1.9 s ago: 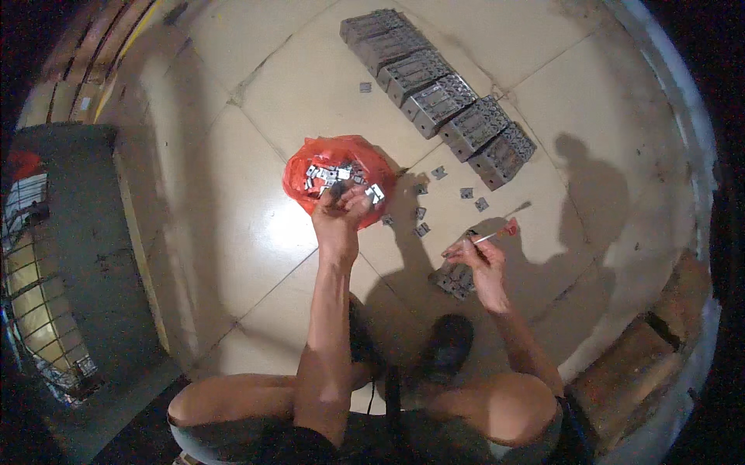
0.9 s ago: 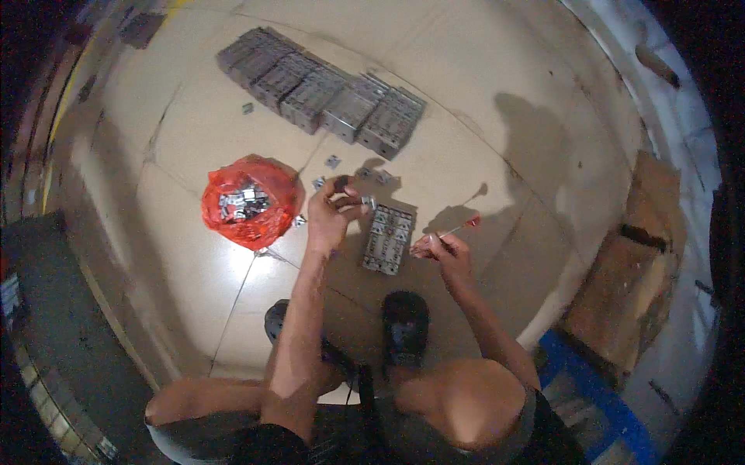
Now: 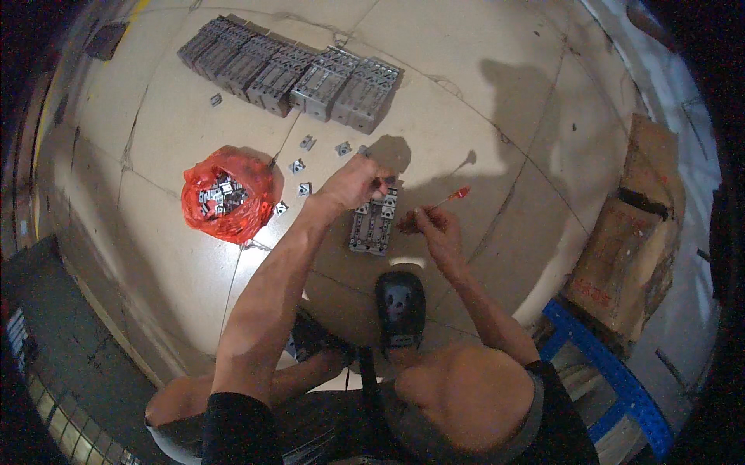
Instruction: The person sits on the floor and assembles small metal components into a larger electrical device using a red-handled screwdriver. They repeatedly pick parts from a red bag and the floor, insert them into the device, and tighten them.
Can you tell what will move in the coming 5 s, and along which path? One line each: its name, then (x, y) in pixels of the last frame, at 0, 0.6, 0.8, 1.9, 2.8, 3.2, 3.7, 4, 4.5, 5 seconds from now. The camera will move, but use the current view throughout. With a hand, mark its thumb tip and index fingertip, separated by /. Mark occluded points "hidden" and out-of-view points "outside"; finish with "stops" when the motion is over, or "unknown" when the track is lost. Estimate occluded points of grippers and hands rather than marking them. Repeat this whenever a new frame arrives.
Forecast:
red T-handle screwdriver: (449, 199) (430, 175) (411, 178) (399, 176) (398, 179) (399, 181) (387, 166) (393, 167) (379, 173) (378, 169)
small square metal plate: (392, 185) (367, 195) hidden hidden hidden hidden hidden hidden hidden hidden
left hand: (378, 190)/(388, 184) (370, 202)/(365, 174) (372, 204)/(358, 175) (375, 200)/(346, 184) (377, 202)/(348, 186) (377, 201)/(348, 186) (377, 199)/(347, 186) (375, 200)/(345, 186) (373, 200)/(345, 184) (380, 199)/(348, 187)
right hand: (416, 210)/(408, 216) (397, 189)/(394, 184) (384, 192)/(382, 188) (380, 193)/(383, 187) (381, 190)/(378, 182) (386, 191)/(382, 181) (410, 186)/(385, 168) (385, 188)/(383, 157) (378, 182)/(404, 176) (373, 177)/(393, 171)

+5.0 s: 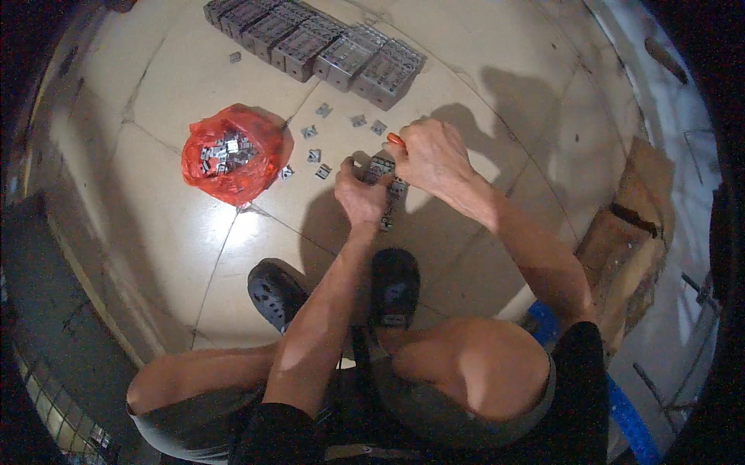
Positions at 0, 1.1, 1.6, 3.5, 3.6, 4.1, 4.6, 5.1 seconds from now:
red T-handle screwdriver: (395, 142) (406, 136) (414, 146) (391, 151) (400, 164) (416, 161) (418, 157) (413, 162)
left hand: (386, 177)/(355, 161) (389, 185)/(358, 169) (336, 172)/(322, 161) (405, 202)/(369, 169) (401, 201)/(365, 169) (381, 175)/(371, 138) (391, 176)/(381, 138) (385, 177)/(373, 145)
right hand: (389, 148)/(408, 147) (389, 138)/(392, 131) (396, 147)/(394, 153) (392, 160)/(388, 158) (398, 160)/(389, 157) (395, 170)/(394, 159) (397, 166)/(398, 158) (397, 169)/(392, 165)

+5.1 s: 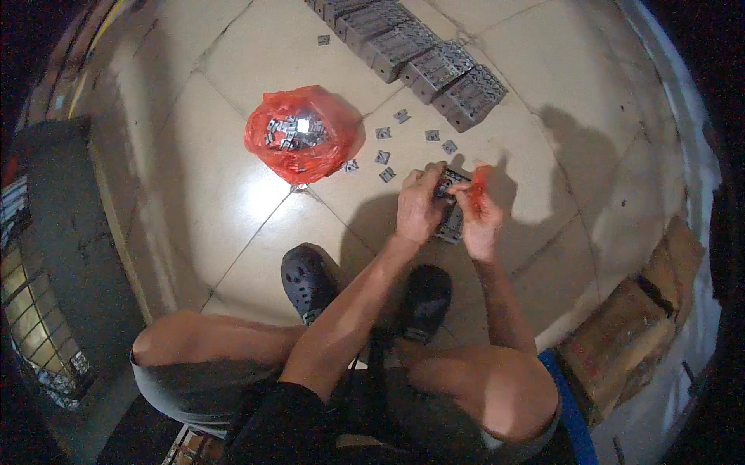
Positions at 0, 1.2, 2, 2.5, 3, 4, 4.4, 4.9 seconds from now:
red T-handle screwdriver: (475, 189) (477, 176) (503, 185) (522, 143) (542, 81) (513, 192) stops
gray rectangular metal device block: (451, 208) (436, 212) (449, 206) stops
left hand: (444, 196)/(442, 162) (421, 180)/(418, 156) (297, 121)/(290, 112) (295, 135)/(307, 118) (421, 185)/(407, 152) (422, 188)/(414, 163) (423, 189)/(414, 164) (421, 190)/(417, 173)
right hand: (458, 192)/(454, 187) (442, 174)/(434, 174) (468, 180)/(457, 177) (333, 43)/(335, 33) (472, 75)/(454, 77) (483, 185)/(472, 184) (482, 188)/(470, 187) (481, 190)/(470, 189)

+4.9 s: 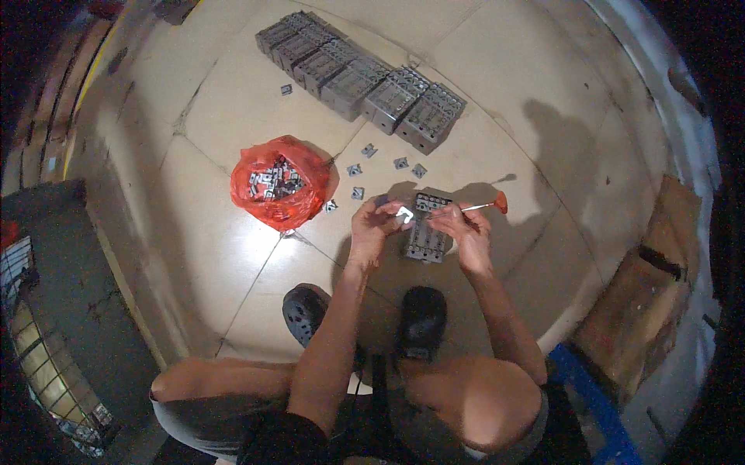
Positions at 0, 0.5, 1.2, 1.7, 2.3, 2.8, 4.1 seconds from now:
red T-handle screwdriver: (485, 206) (489, 207) (465, 198) (475, 203) (459, 196) (466, 200) (468, 202)
small square metal plate: (404, 215) (362, 167) (306, 107) stops
left hand: (400, 217)/(393, 202) (322, 132)/(316, 119) (321, 156)/(315, 143) (357, 158)/(364, 138) (273, 188)/(261, 181) (294, 176)/(287, 158) (296, 182)/(280, 173)
right hand: (455, 206)/(446, 207) (460, 208)/(450, 210) (434, 201)/(426, 203) (446, 206)/(436, 210) (431, 201)/(421, 203) (436, 205)/(428, 205) (439, 207)/(430, 208)

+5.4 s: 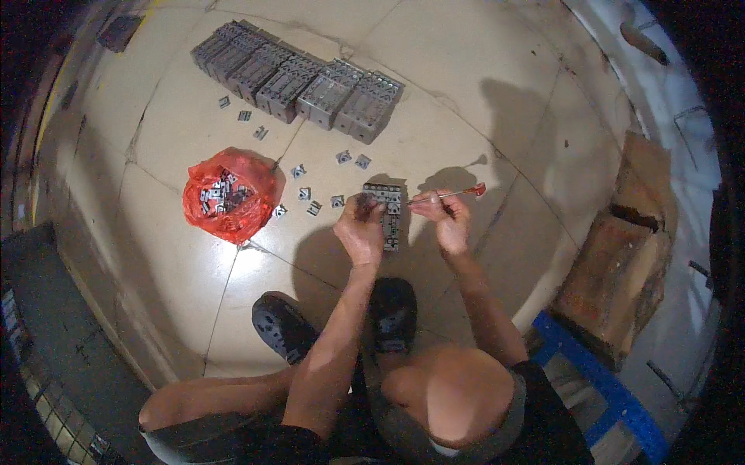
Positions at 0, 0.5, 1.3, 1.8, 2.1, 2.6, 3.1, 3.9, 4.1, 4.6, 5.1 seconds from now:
red T-handle screwdriver: (464, 192) (452, 191) (404, 191) (407, 196) (405, 189) (407, 191) (390, 183) (385, 189) (387, 196) (388, 190) (385, 180)
left hand: (380, 206)/(370, 202) (379, 206)/(364, 195) (382, 214)/(350, 197) (386, 211)/(356, 197) (384, 210)/(354, 198) (389, 212)/(356, 197) (389, 212)/(360, 200) (387, 213)/(356, 198) stops
right hand: (432, 192)/(425, 193) (418, 195)/(412, 194) (390, 204)/(386, 197) (386, 202)/(384, 197) (385, 203)/(385, 200) (386, 201)/(385, 197) (415, 191)/(391, 173) (398, 199)/(408, 186) (390, 200)/(400, 184) (374, 205)/(374, 204) (373, 184)/(376, 169)

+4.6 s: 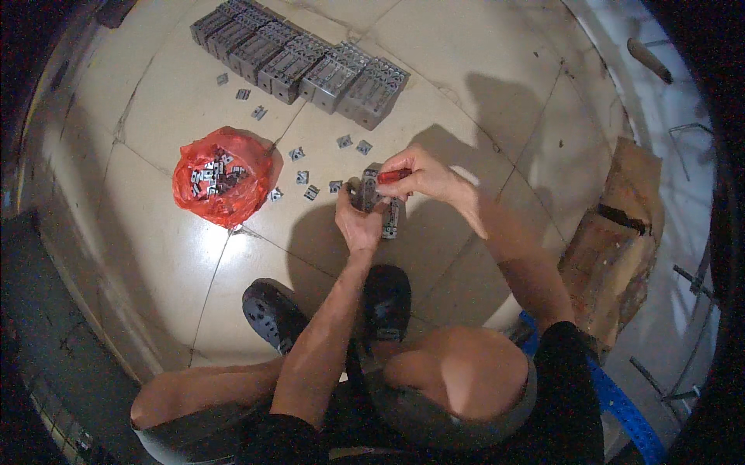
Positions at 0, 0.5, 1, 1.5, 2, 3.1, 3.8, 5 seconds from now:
red T-handle screwdriver: (393, 177) (390, 166) (409, 151) (394, 159) (378, 166) (394, 175) (403, 166) (393, 164)
left hand: (387, 198)/(356, 185) (384, 201)/(351, 186) (382, 182)/(348, 164) (401, 221)/(360, 194) (401, 225)/(361, 192) (398, 224)/(362, 192) (357, 187)/(347, 179) (368, 180)/(356, 177)
right hand: (379, 191)/(377, 190) (379, 170)/(381, 155) (410, 141)/(402, 141) (389, 145)/(381, 148) (373, 157)/(367, 151) (374, 172)/(363, 155) (378, 175)/(381, 168) (378, 176)/(379, 171)

